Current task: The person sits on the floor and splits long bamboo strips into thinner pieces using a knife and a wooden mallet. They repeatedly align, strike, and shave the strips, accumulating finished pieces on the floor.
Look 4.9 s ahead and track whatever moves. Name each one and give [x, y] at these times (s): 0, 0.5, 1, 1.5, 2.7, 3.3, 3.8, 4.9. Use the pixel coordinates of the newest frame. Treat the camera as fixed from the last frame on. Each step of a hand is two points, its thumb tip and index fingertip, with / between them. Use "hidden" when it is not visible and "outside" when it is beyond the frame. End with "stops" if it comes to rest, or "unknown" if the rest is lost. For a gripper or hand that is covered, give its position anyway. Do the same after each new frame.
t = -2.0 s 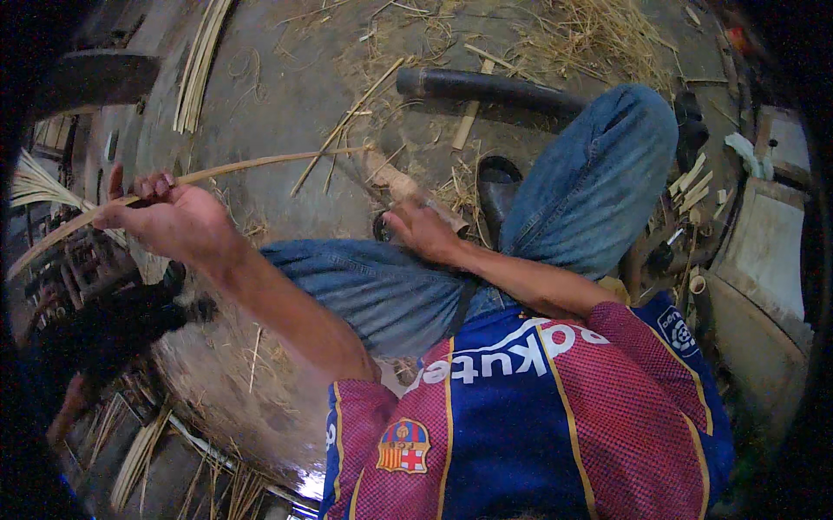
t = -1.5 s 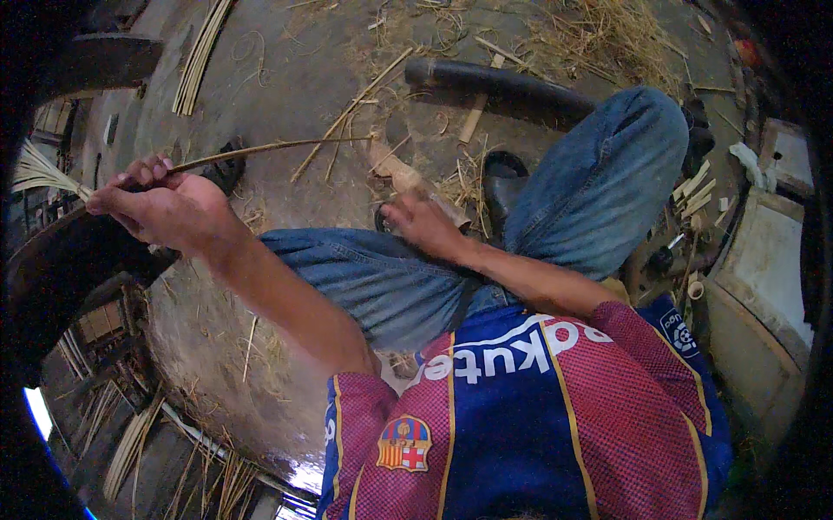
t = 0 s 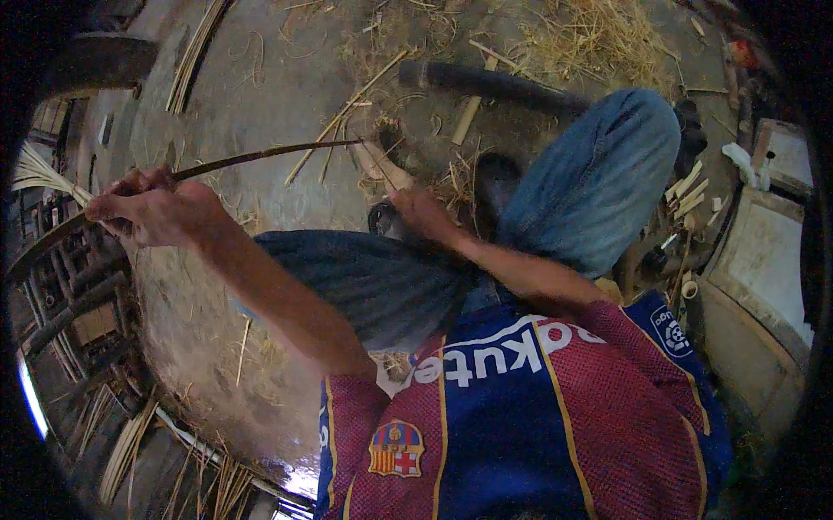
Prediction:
long thin bamboo strip: [182, 174] [180, 160] [187, 164] [183, 163] [236, 150] [268, 177] [293, 236] [268, 248]
large knife with wooden handle: [380, 169] [385, 163] [384, 179] [385, 166] [377, 158] [373, 171] [359, 233] [323, 254]
left hand: [87, 208]/[123, 190] [87, 198]/[104, 159] [93, 191]/[105, 171] [92, 195]/[104, 167] [155, 233]/[165, 215] [153, 222]/[163, 192] [231, 303]/[232, 290] [364, 297]/[373, 289]
right hand: [390, 199]/[400, 203] [399, 190]/[410, 213] [385, 200]/[394, 207] [395, 198]/[403, 203] [388, 204]/[400, 200] [378, 223]/[380, 225] [365, 281]/[374, 277] [367, 250]/[373, 232]

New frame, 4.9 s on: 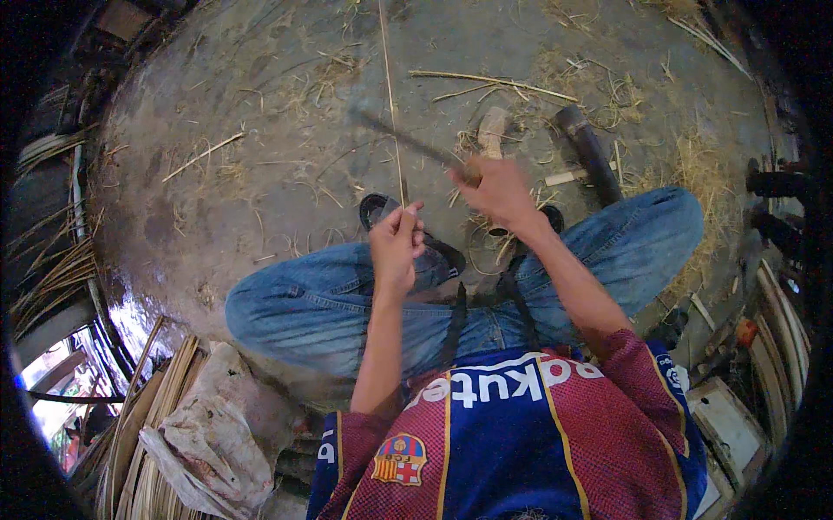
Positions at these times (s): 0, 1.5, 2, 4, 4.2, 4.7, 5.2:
long thin bamboo strip: [391, 94] [414, 185] [410, 147] [434, 153] [411, 139] [445, 169] [430, 176]
large knife with wooden handle: [419, 147] [409, 132] [384, 201] hidden [378, 248] hidden hidden
left hand: [413, 208]/[422, 210] [416, 260]/[416, 241] [409, 229]/[408, 216] [413, 299]/[413, 288] [404, 284]/[403, 271] [396, 345]/[393, 334] [380, 342]/[373, 326]
right hand: [458, 180]/[470, 174] [404, 172]/[413, 187] [437, 204]/[438, 192] [442, 182]/[446, 177] [442, 238]/[434, 223] [518, 119]/[526, 118] [502, 137]/[511, 134]

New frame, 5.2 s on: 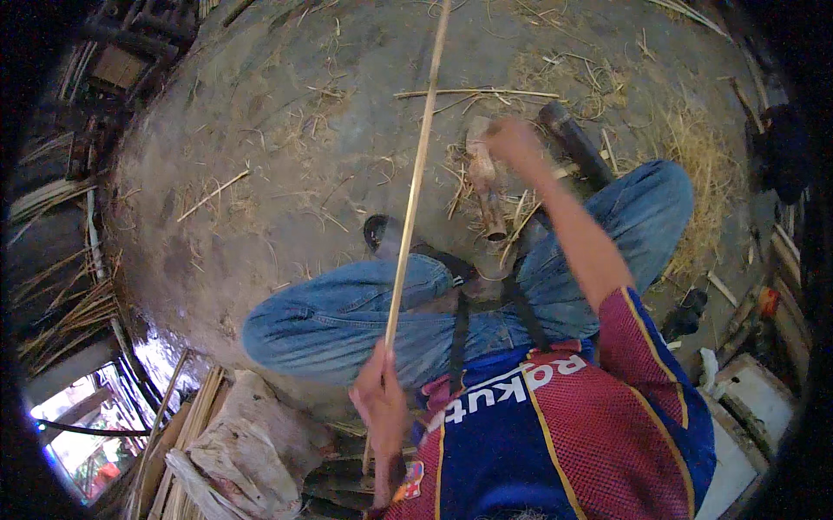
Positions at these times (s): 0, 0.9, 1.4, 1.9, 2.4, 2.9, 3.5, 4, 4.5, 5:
long thin bamboo strip: [414, 195] [397, 175] [400, 222] [394, 245] [425, 260] [440, 261] [425, 229] [416, 243] [406, 268] [406, 286]
large knife with wooden handle: hidden [389, 174] [399, 193] [414, 155] [448, 111] [470, 87] [468, 133] [429, 135] [390, 200] [418, 141]
left hand: [386, 355]/[379, 341] [405, 236]/[410, 225] [405, 270]/[409, 260] [402, 304]/[405, 292] [414, 356]/[417, 344] [421, 355]/[421, 342] [429, 261]/[424, 246] [423, 267]/[418, 253] [406, 311]/[396, 291] [404, 311]/[395, 294]
right hand: [484, 146]/[492, 141] [428, 194]/[439, 185] [449, 188]/[448, 173] [459, 177]/[456, 165] [481, 132]/[494, 125] [463, 106]/[468, 122] [455, 148]/[466, 144] [476, 158]/[476, 147] [444, 195]/[443, 184] [465, 170]/[470, 160]

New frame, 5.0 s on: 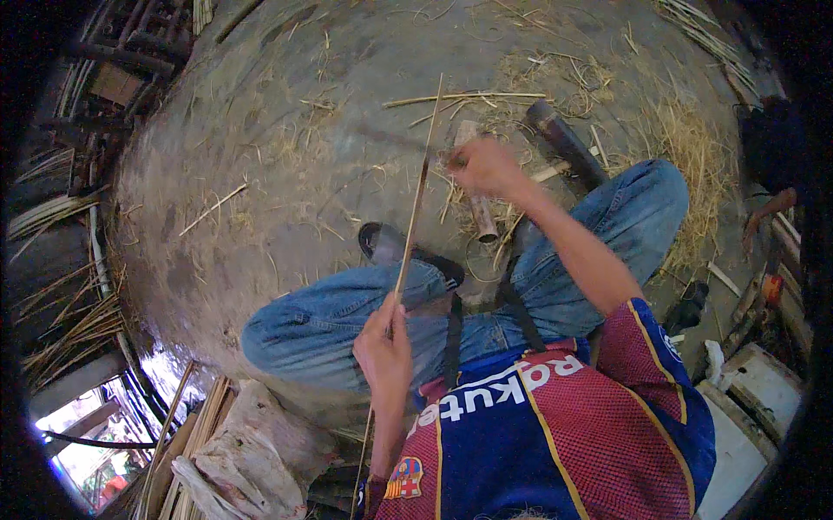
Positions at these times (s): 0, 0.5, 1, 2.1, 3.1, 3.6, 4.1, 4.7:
long thin bamboo strip: [400, 286] [377, 298] hidden [427, 203] [396, 191] [401, 188] [393, 197] [344, 173]
large knife with wooden handle: [410, 144] [521, 78] [488, 95] [491, 106] [397, 168] [440, 136] [401, 193] [493, 101]
left hand: [398, 311]/[389, 295] [368, 340]/[364, 322] unknown
right hand: [457, 172]/[462, 162] [520, 113]/[529, 122] [485, 124]/[498, 130] [475, 105]/[479, 118] [441, 191]/[446, 182] [463, 154]/[472, 151] [453, 218]/[454, 207] [492, 135]/[504, 138]

